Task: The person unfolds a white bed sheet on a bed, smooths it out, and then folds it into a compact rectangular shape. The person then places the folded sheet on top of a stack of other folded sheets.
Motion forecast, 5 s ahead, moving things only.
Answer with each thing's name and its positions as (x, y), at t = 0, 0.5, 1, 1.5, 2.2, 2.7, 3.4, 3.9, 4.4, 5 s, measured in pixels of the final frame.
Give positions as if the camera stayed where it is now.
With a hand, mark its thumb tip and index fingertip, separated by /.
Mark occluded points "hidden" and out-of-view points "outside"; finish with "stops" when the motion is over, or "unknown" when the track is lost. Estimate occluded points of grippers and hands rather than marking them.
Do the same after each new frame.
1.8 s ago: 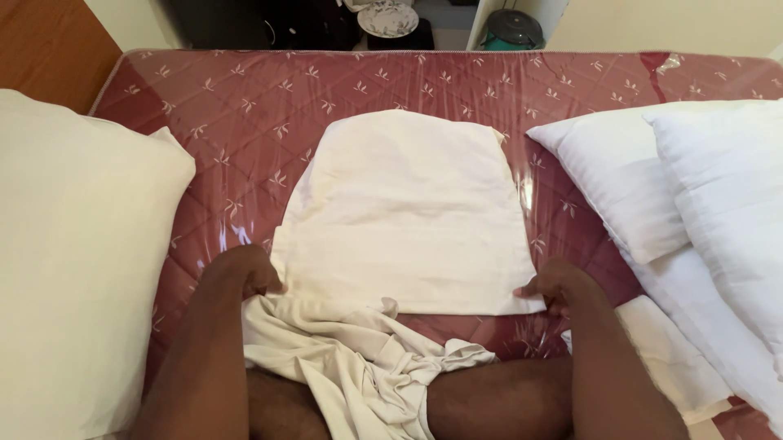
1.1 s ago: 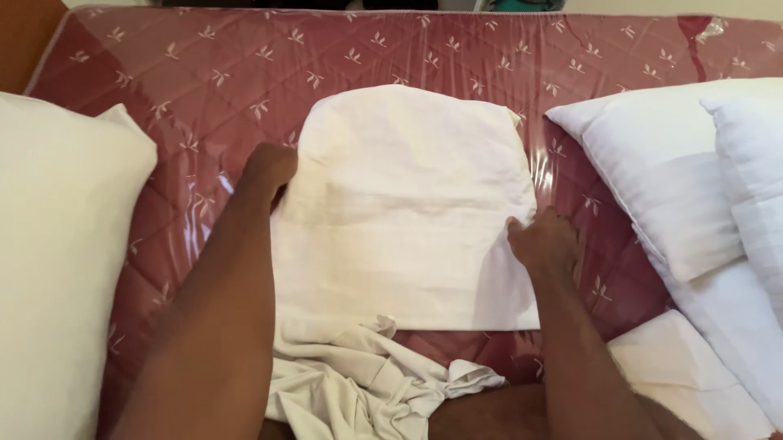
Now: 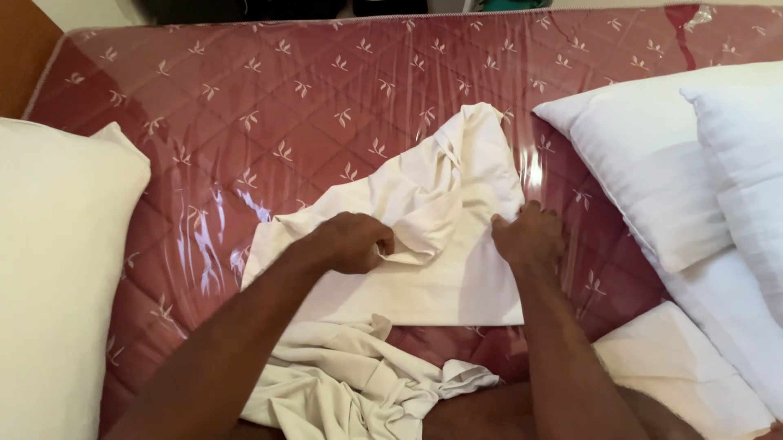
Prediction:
white rectangular bed sheet: (410, 238) (413, 237) (401, 242) (400, 248) (401, 248) (409, 248) (431, 243) (399, 250) (403, 202) (401, 199)
left hand: (376, 259)/(384, 252) (437, 230)/(417, 219) (415, 360)/(402, 343) (406, 385)/(422, 340) (396, 374)/(421, 332) (396, 376)/(412, 345) (328, 205)/(319, 190) (287, 187)/(282, 176) (333, 167)/(288, 123) (307, 179)/(263, 150)
right hand: (494, 220)/(524, 212) (497, 208)/(522, 199) (466, 208)/(487, 205) (459, 232)/(483, 221) (509, 224)/(546, 213) (551, 227)/(565, 225) (629, 189)/(630, 188) (544, 153)/(532, 153) (471, 164)/(479, 142) (471, 205)/(504, 174)

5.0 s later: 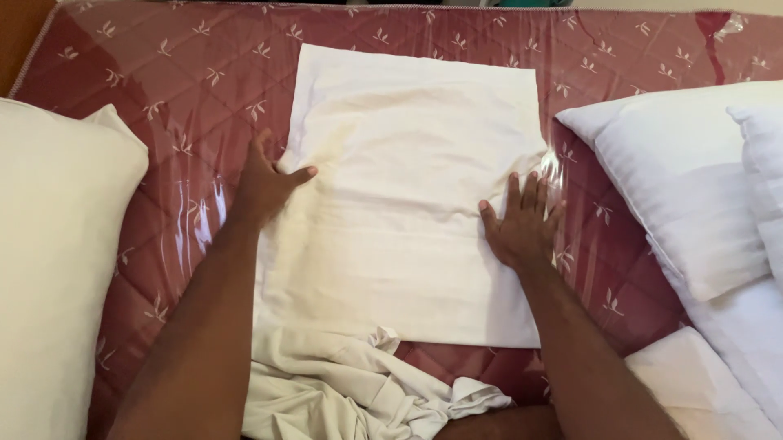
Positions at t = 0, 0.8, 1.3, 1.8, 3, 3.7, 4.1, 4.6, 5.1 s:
white rectangular bed sheet: (410, 196) (417, 186) (416, 160) (445, 172) (410, 163) stops
left hand: (314, 172)/(269, 139) (312, 128)/(291, 104) (339, 81)/(297, 47) unknown
right hand: (482, 204)/(517, 174) (502, 164)/(537, 141) (488, 97)/(517, 71) (500, 62)/(526, 33) (460, 208)/(478, 166) (527, 251)/(556, 253) (533, 266)/(551, 272) (569, 238)/(554, 228) (568, 239)/(559, 234)

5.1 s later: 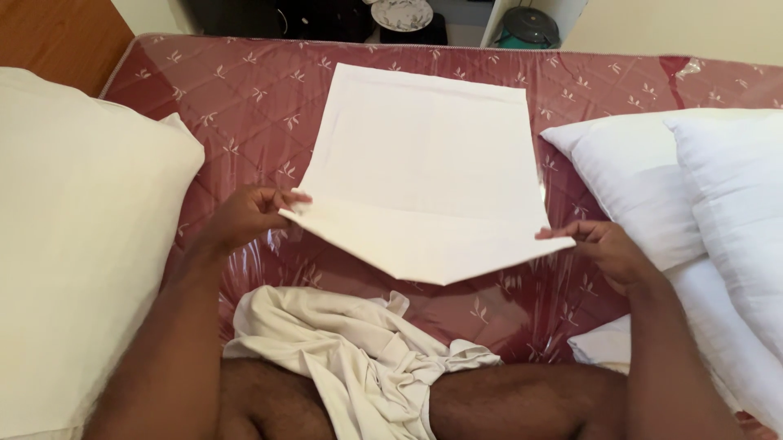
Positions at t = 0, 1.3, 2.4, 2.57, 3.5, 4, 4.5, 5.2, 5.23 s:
white rectangular bed sheet: (426, 175) (427, 191) (429, 184) (429, 184) (429, 184) (427, 184) (427, 180) (426, 217) (427, 219)
left hand: (290, 221)/(291, 216) (309, 196)/(297, 200) (402, 220)/(387, 186) (394, 218)/(371, 179) (324, 230)/(304, 191) (307, 257)/(321, 216) (310, 228)/(318, 216) (287, 196)/(298, 201) (290, 190)/(301, 195)
right hand: (562, 243)/(555, 239) (542, 218)/(537, 217) (410, 227)/(414, 200) (415, 230)/(431, 195) (509, 252)/(531, 210) (533, 284)/(529, 232) (542, 249)/(535, 237) (571, 240)/(558, 242) (570, 236)/(556, 239)

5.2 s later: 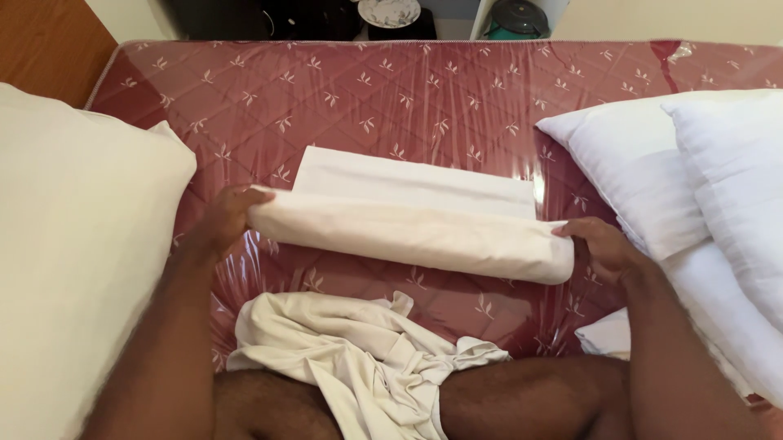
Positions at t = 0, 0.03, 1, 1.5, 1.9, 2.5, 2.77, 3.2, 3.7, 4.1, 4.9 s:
white rectangular bed sheet: (414, 214) (415, 215) (413, 225) (412, 221) (413, 225) (407, 221) (409, 233) (412, 228) (408, 219) (410, 211) (408, 207)
left hand: (269, 200)/(282, 205) (272, 194)/(284, 198) (301, 218)/(297, 213) (290, 211)/(279, 207) (286, 217)/(271, 214) (290, 204)/(275, 200) (291, 220)/(268, 212) (287, 201)/(276, 199) (289, 187)/(272, 181) (288, 177)/(264, 180) (385, 207)/(356, 168)
right hand: (562, 228)/(548, 232) (560, 225)/(547, 229) (532, 215)/(529, 216) (525, 224)/(526, 222) (529, 227)/(536, 224) (528, 215)/(543, 217) (524, 224)/(540, 230) (533, 202)/(543, 205) (524, 192)/(539, 193) (526, 180)/(541, 185) (399, 212)/(414, 177)

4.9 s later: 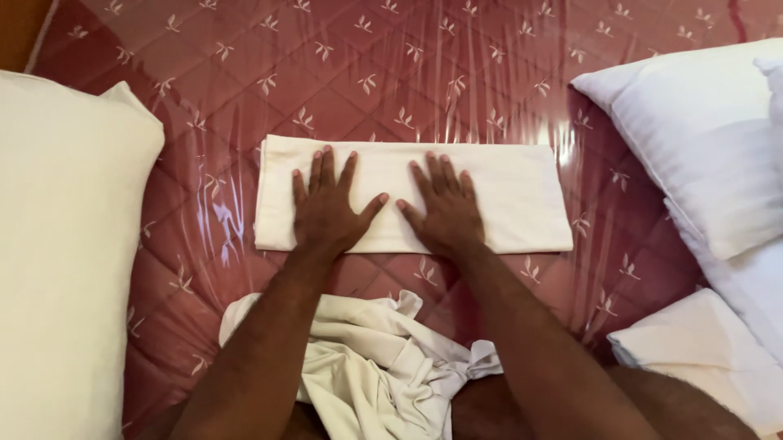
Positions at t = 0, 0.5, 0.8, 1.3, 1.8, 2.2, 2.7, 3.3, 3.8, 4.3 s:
white rectangular bed sheet: (412, 197) (412, 197) (412, 197) (403, 196) (445, 208) (376, 183) (373, 200) (375, 199) (369, 201) (374, 208)
left hand: (385, 198)/(350, 150) (325, 183)/(281, 146) (302, 196)/(250, 165) (393, 268)/(362, 213) (451, 299)/(422, 233) (319, 156)/(354, 160) (318, 177)/(324, 164) (312, 194)/(287, 157) (342, 199)/(303, 161) (339, 198)/(290, 191)
right hand: (402, 203)/(418, 160) (506, 197)/(536, 160) (518, 198)/(552, 172) (518, 225)/(550, 224) (568, 170)/(566, 158) (362, 160)/(388, 134) (305, 236)/(320, 189) (341, 208)/(328, 183) (365, 200)/(402, 157) (427, 224)/(460, 200)

